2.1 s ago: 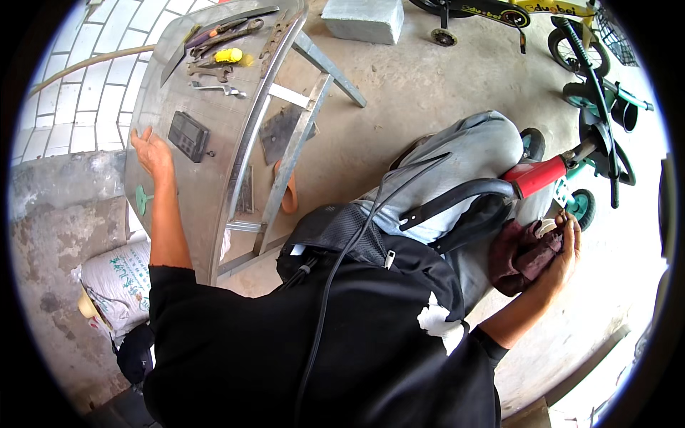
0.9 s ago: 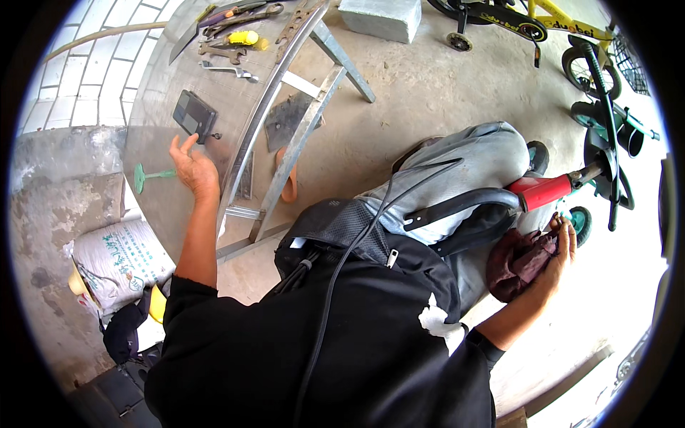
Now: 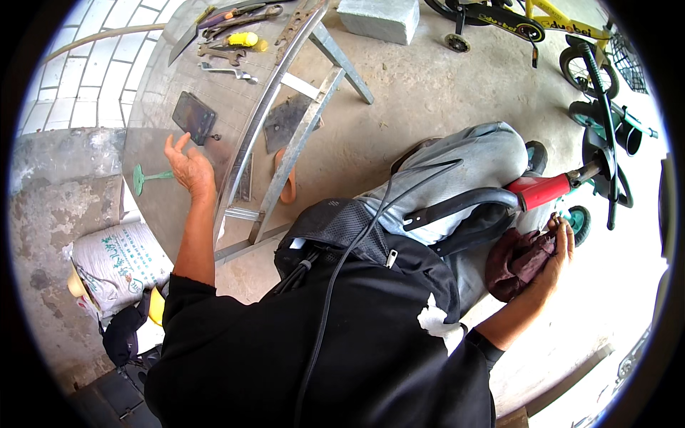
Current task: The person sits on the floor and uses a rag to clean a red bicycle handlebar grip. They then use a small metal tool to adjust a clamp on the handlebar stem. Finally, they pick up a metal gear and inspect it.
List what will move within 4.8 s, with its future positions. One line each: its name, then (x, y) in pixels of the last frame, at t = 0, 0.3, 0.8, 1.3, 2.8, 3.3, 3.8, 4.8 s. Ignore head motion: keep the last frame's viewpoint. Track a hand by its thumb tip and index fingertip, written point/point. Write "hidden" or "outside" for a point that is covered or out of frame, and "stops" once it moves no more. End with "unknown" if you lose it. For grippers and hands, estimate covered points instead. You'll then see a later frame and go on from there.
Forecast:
left hand: (189, 150)/(171, 137) (191, 151)/(173, 138) (193, 134)/(169, 138) (211, 119)/(171, 117) (202, 152)/(202, 135) (194, 148)/(195, 132) (191, 127)/(194, 105) (182, 109)/(190, 88)
right hand: (563, 226)/(559, 217) (563, 225)/(559, 217) (568, 230)/(562, 223) (559, 222)/(553, 216) (552, 214)/(545, 210) stops

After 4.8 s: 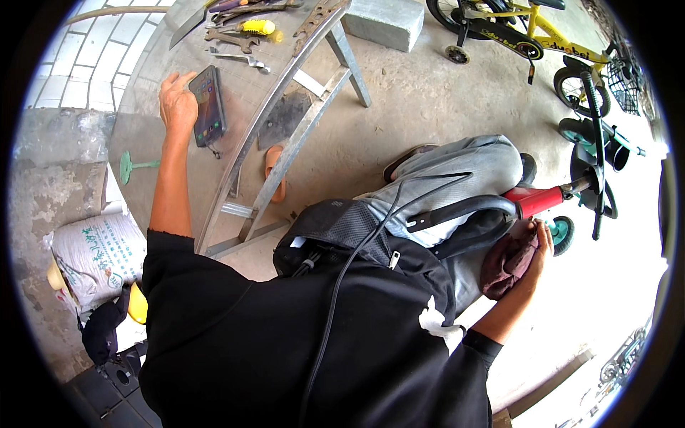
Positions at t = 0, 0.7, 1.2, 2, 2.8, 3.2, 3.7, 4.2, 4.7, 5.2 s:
left hand: (181, 95)/(192, 74) (186, 99)/(197, 79) (188, 96)/(197, 79) (172, 117)/(179, 103) (190, 144)/(198, 130) (182, 124)/(184, 103) (305, 126)/(314, 103) (470, 139)/(471, 131) (542, 191)/(536, 175) (550, 207)/(549, 193)

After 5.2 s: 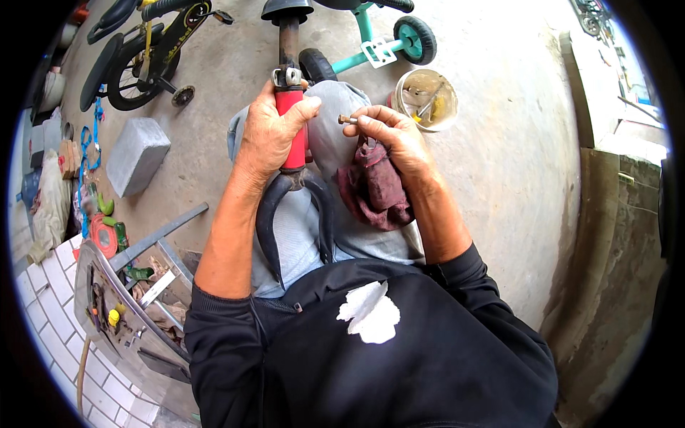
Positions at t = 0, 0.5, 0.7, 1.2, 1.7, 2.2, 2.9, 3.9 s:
maroon rag: (375, 184) (372, 184) (373, 181) (364, 170) (360, 194) (353, 216) (348, 216) (341, 211)
metal clamp bolt: (350, 120) (348, 119) (350, 109) (337, 91) (329, 117) (321, 145) (318, 142) (312, 143)
small rusty nut: (342, 119) (340, 118) (342, 108) (329, 87) (317, 118) (312, 146) (306, 144) (303, 144)
left hand: (315, 101)/(304, 88) (308, 106)/(300, 94) (250, 83)/(297, 76) (267, 72)/(302, 77) (294, 138)/(284, 107) (315, 159)/(310, 143) (296, 145)/(301, 141) (294, 144)/(298, 146)
right hand: (361, 121)/(353, 118) (361, 120)/(352, 116) (362, 113)/(352, 108) (352, 96)/(338, 91) (351, 112)/(335, 114) (334, 134)/(323, 153) (329, 131)/(321, 148) (328, 135)/(320, 142)

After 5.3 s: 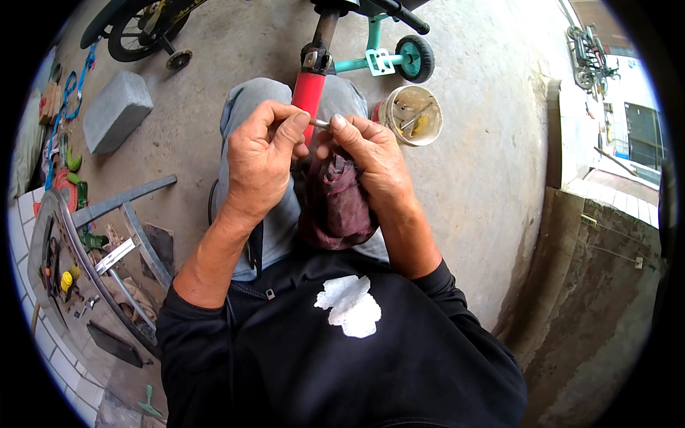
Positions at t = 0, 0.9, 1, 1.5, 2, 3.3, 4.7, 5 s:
maroon rag: (339, 200) (336, 195) (339, 196) (346, 177) (347, 157) (347, 155) (343, 150) (343, 148)
metal clamp bolt: (319, 124) (319, 118) (320, 118) (347, 86) (342, 62) (330, 59) stops
small rusty nut: (308, 121) (306, 117) (307, 117) (291, 87) (296, 58) (300, 70) (304, 72) (307, 74)
left hand: (304, 117)/(304, 121) (302, 114)/(302, 118) (301, 114)/(303, 118) (284, 87)/(290, 88) (285, 60)/(293, 55) (296, 74)/(303, 68) (302, 77)/(306, 70) (306, 77)/(306, 70)
right hand: (334, 127)/(321, 137) (342, 109)/(325, 118) (336, 117)/(324, 122) (364, 94)/(356, 91) (360, 67)/(351, 67) (344, 58)/(335, 63) stops

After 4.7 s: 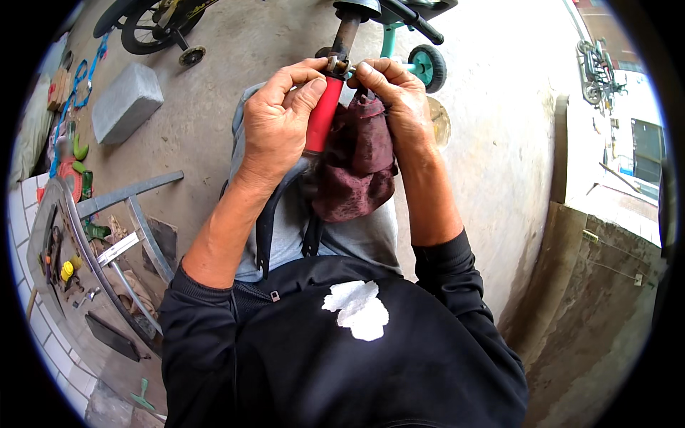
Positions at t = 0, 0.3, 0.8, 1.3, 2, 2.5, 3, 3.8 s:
metal clamp bolt: (351, 70) (349, 67) (341, 65) (339, 64) (335, 64) stops
small rusty nut: (323, 78) (325, 80) hidden hidden (314, 59) (315, 59) (314, 59) (309, 58)
left hand: (321, 83)/(325, 76) (324, 84)/(325, 76) (320, 84)/(320, 77) (322, 88)/(319, 77) (301, 59)/(310, 60) (303, 58)/(314, 57) (304, 56)/(313, 54) (299, 50)/(307, 56)
right hand: (361, 70)/(355, 71) (358, 66)/(354, 69) (354, 62)/(350, 71) (352, 63)/(347, 64) (351, 66)/(348, 67) (350, 67)/(346, 66) (347, 67)/(344, 64) (343, 71)/(343, 67)

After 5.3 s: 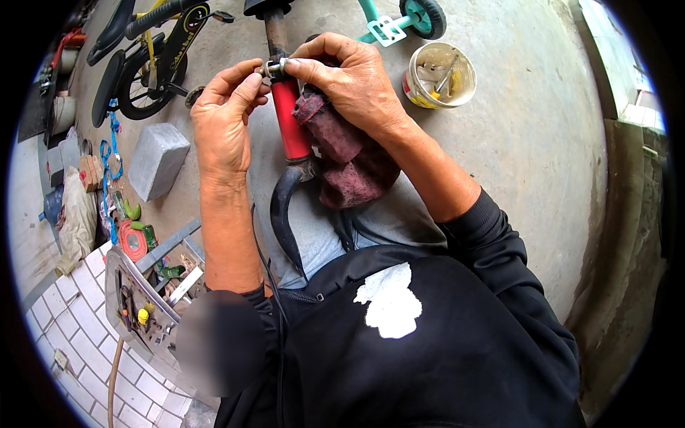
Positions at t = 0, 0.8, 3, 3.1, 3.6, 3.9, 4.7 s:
maroon rag: (342, 150) (342, 148) (409, 97) (410, 96) (408, 94) stops
left hand: (253, 76)/(256, 64) (243, 65)/(254, 69) (249, 68)/(263, 71) (253, 70)/(263, 68) (242, 70)/(256, 70) (253, 69)/(265, 67) (252, 69)/(266, 70)

